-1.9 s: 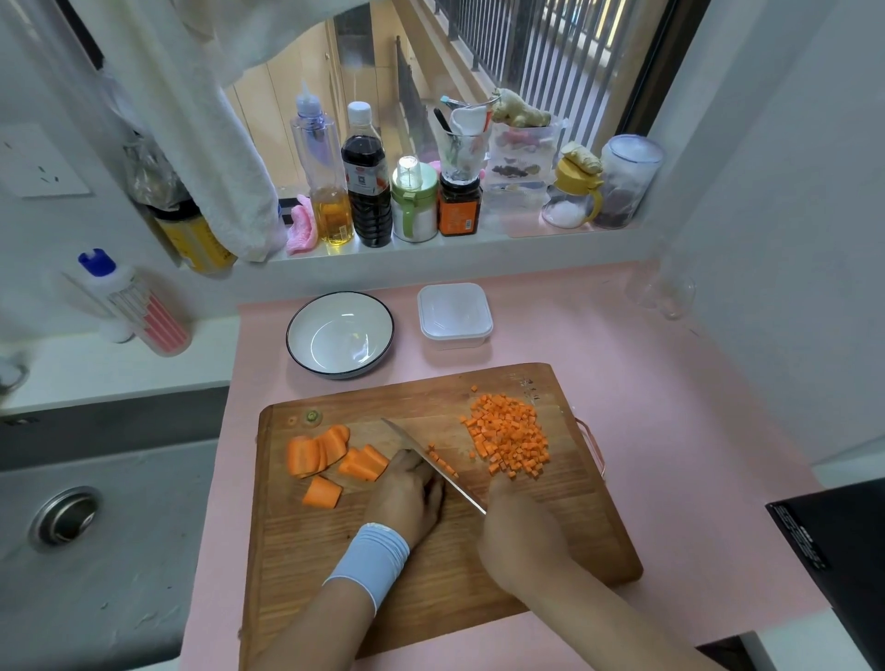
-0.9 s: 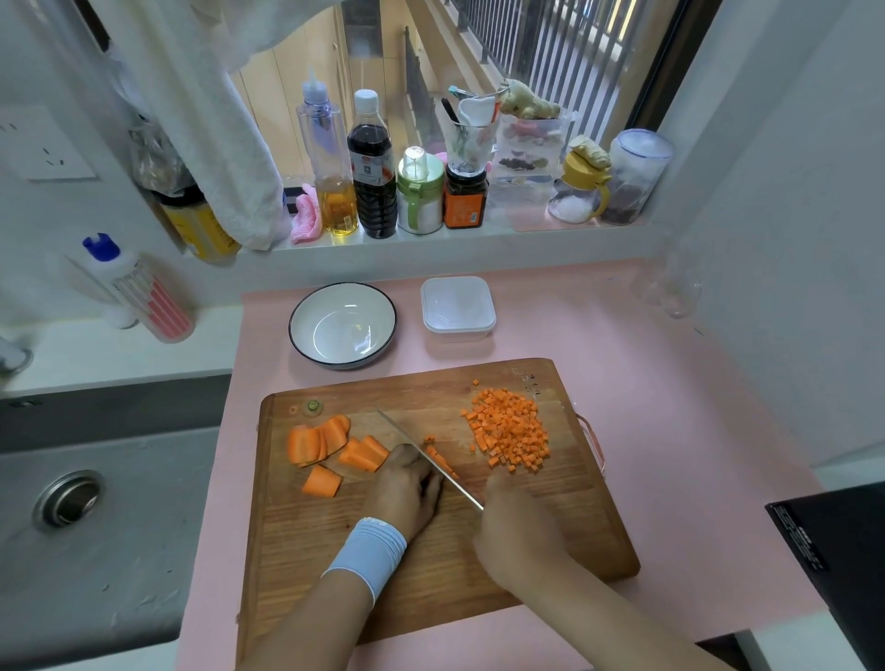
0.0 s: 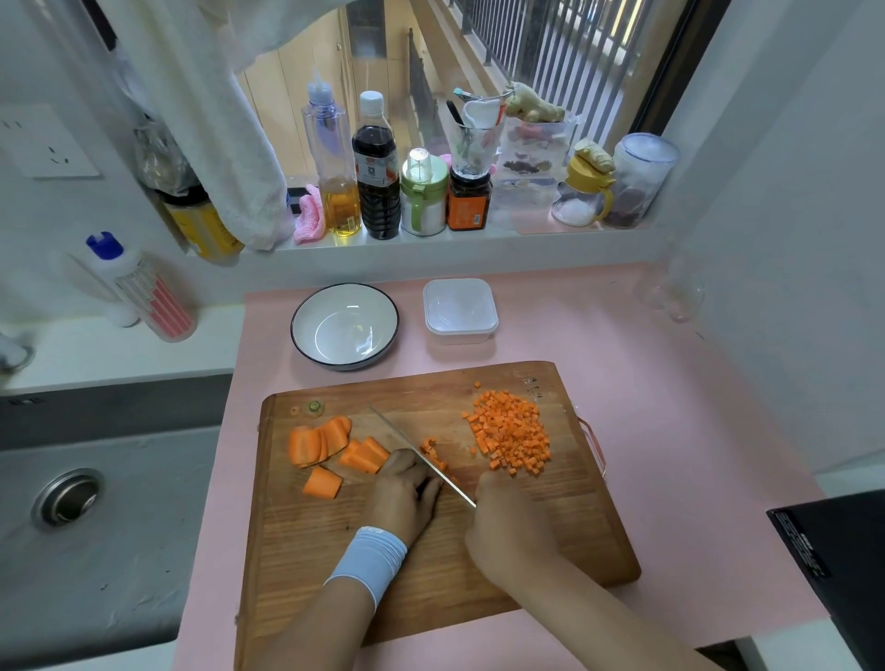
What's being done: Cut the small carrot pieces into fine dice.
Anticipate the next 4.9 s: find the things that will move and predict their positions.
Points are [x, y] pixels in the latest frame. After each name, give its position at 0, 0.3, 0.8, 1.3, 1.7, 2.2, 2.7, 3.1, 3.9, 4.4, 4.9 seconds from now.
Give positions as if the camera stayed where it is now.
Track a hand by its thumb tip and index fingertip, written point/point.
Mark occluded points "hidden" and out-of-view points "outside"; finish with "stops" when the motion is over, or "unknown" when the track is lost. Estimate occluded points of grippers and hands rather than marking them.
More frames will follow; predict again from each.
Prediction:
steel cleaver with dark handle: [430, 463] [433, 466] [425, 449] [437, 467] [429, 457] [424, 458] [431, 463] [425, 454] [438, 466] [429, 451] [490, 437]
bunch of carrot strips: [431, 457] [432, 456] [430, 447] [432, 454] [431, 449] [429, 454] [432, 455] [432, 446] [433, 445] [444, 449] [456, 454]
left hand: [436, 484]/[435, 480] [438, 483]/[437, 479] [439, 484]/[439, 478] [439, 488]/[435, 484] [433, 488]/[436, 485] [435, 488]/[436, 485] [435, 487]/[436, 484] [437, 486]/[438, 485] [436, 487]/[434, 487] [436, 485]/[434, 487] [410, 432]/[419, 434]
right hand: [478, 508]/[477, 489] [481, 513]/[480, 492] [473, 496]/[471, 483] [486, 510]/[485, 491] [474, 500]/[471, 490] [471, 502]/[471, 489] [479, 509]/[478, 500] [468, 492]/[467, 491] [473, 500]/[482, 490] [464, 488]/[467, 493] [521, 452]/[524, 450]

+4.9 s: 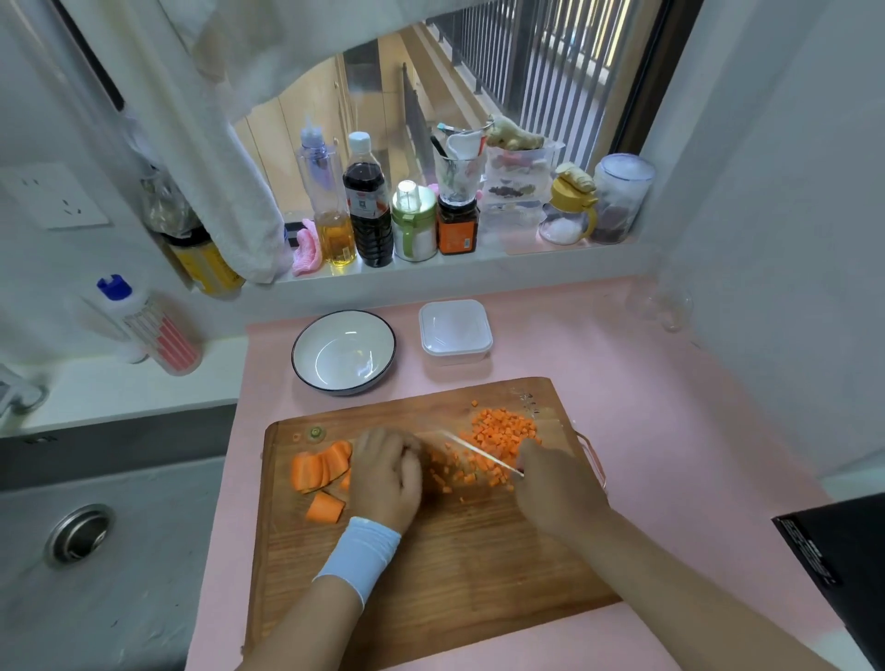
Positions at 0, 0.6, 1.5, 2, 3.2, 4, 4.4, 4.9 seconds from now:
steel cleaver with dark handle: [485, 455] [486, 484] [462, 451] [478, 460] [450, 476] [440, 479] [444, 474] [438, 471]
bunch of carrot strips: [454, 473] [480, 452] [448, 476] hidden hidden hidden hidden hidden
stack of carrot slices: [374, 473] [374, 473] [374, 473] [378, 480] [437, 479] stops
left hand: [406, 453]/[416, 455] [461, 454]/[490, 456] [346, 443]/[363, 416] [381, 492]/[384, 454] [437, 493]/[434, 493] [434, 500]/[436, 493] [438, 486]/[438, 493] [435, 497]/[434, 497]
right hand: [517, 468]/[520, 467] [533, 485]/[515, 470] [495, 487]/[504, 488] [499, 488]/[505, 504] [479, 492]/[474, 486] [479, 506]/[471, 499] [480, 502]/[474, 513] [473, 498]/[470, 507]

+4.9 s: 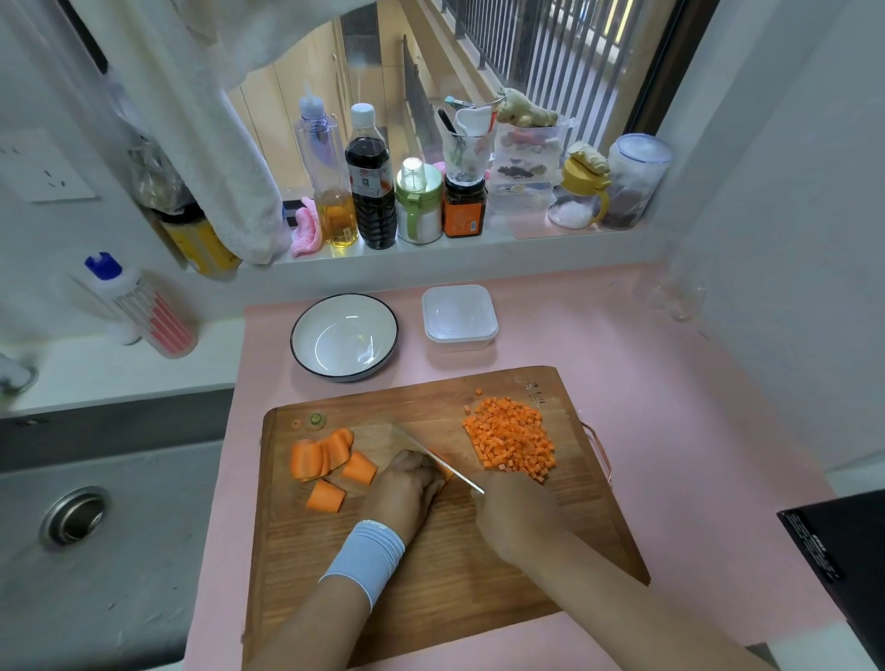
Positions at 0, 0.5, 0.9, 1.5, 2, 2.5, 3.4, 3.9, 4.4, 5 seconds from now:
right hand: [479, 490]/[475, 499] [490, 503]/[478, 504] [487, 499]/[486, 517] [488, 503]/[485, 514] [486, 507]/[483, 525] [477, 500]/[470, 510] [481, 501]/[484, 518] [471, 500]/[478, 518] [480, 508]/[485, 526] [472, 503]/[474, 518]

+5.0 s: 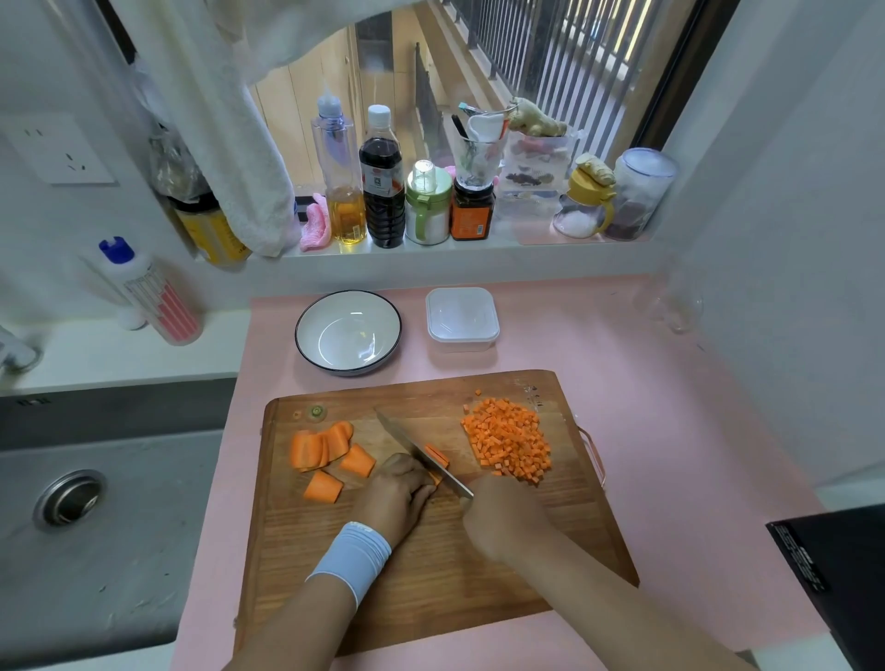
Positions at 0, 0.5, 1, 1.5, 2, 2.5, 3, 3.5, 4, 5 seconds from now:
steel cleaver with dark handle: [430, 461] [436, 469] [430, 458] [472, 434] [455, 452] [451, 459] [450, 459] [438, 477] stops
stack of carrot slices: [436, 463] [436, 459] [436, 482] [437, 468] [437, 477] [437, 480] [445, 475] stops
left hand: [434, 481]/[432, 488] [436, 481]/[434, 489] [433, 488]/[434, 486] [425, 475]/[450, 446] [435, 498]/[430, 472] [413, 499]/[430, 481] [437, 499]/[438, 496] [438, 493]/[433, 494] [438, 500]/[434, 502] [437, 499]/[438, 499]
right hand: [468, 499]/[469, 514] [474, 514]/[483, 525] [465, 501]/[472, 520] [498, 467]/[505, 493] [482, 493]/[487, 515] [482, 496]/[483, 515] [482, 497]/[482, 513] [486, 515]/[479, 519] [483, 519]/[479, 518] [482, 524]/[480, 530]

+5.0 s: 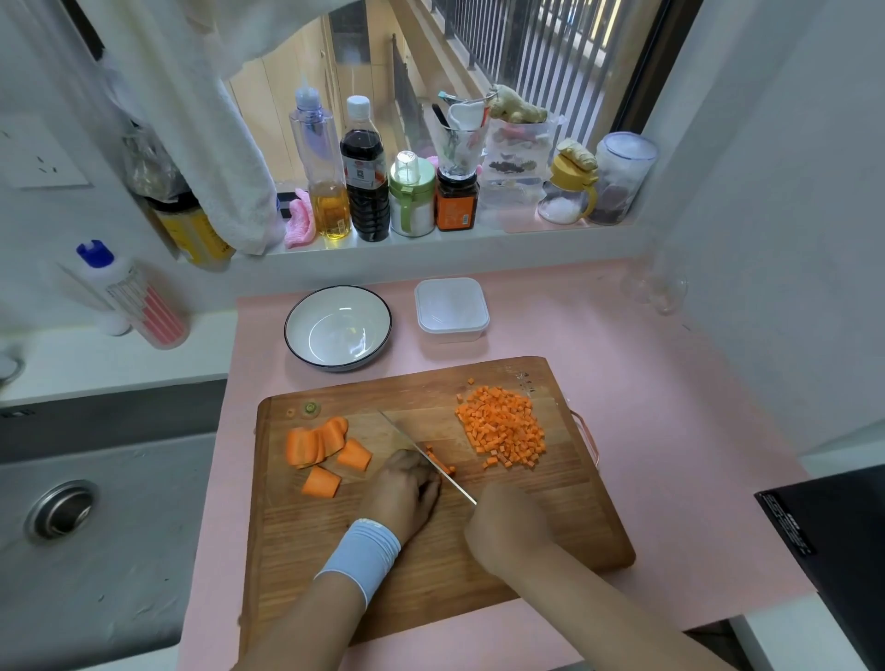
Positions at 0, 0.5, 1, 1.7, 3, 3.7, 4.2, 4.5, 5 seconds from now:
right hand: [480, 509]/[479, 515] [478, 505]/[479, 511] [482, 514]/[483, 522] [475, 504]/[474, 516] [477, 518]/[475, 521] [473, 509]/[472, 514] [480, 519]/[486, 535] [472, 515]/[476, 526] [471, 510]/[474, 520]

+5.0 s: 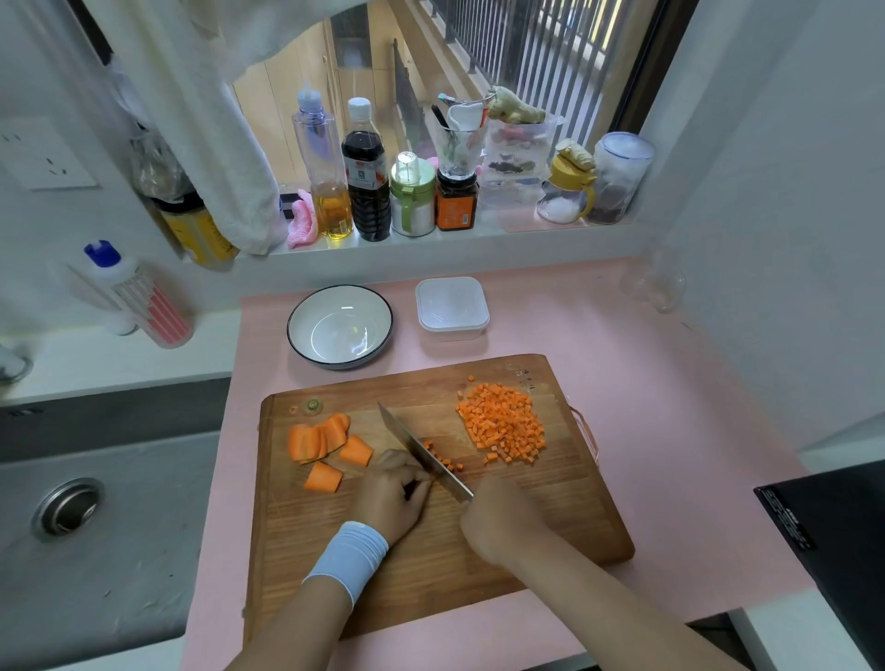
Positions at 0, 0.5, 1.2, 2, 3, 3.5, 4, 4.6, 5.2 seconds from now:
steel cleaver with dark handle: [429, 459] [433, 467] [438, 454] [462, 473] [421, 457] [480, 431] [452, 435] [446, 439] [439, 449]
stack of carrot slices: [442, 458] [442, 457] [446, 449] [451, 440] [457, 451] hidden hidden hidden hidden
flat carrot slab: [355, 451] [355, 451] [355, 451] [355, 451] [355, 451] [372, 437] [420, 470] [440, 448] [439, 446]
left hand: [425, 485]/[430, 485] [425, 486]/[428, 488] [431, 479]/[435, 480] [432, 437]/[458, 434] [334, 436]/[350, 420] [367, 427]/[375, 424] [392, 469]/[419, 455] [437, 471]/[436, 469] [437, 462]/[434, 466]
right hand: [471, 503]/[474, 513] [470, 504]/[480, 520] [468, 484]/[478, 507] [519, 475]/[499, 476] [445, 494]/[449, 509] [497, 464]/[492, 482] [477, 475]/[483, 505] [480, 464]/[475, 480] [485, 480]/[470, 474]

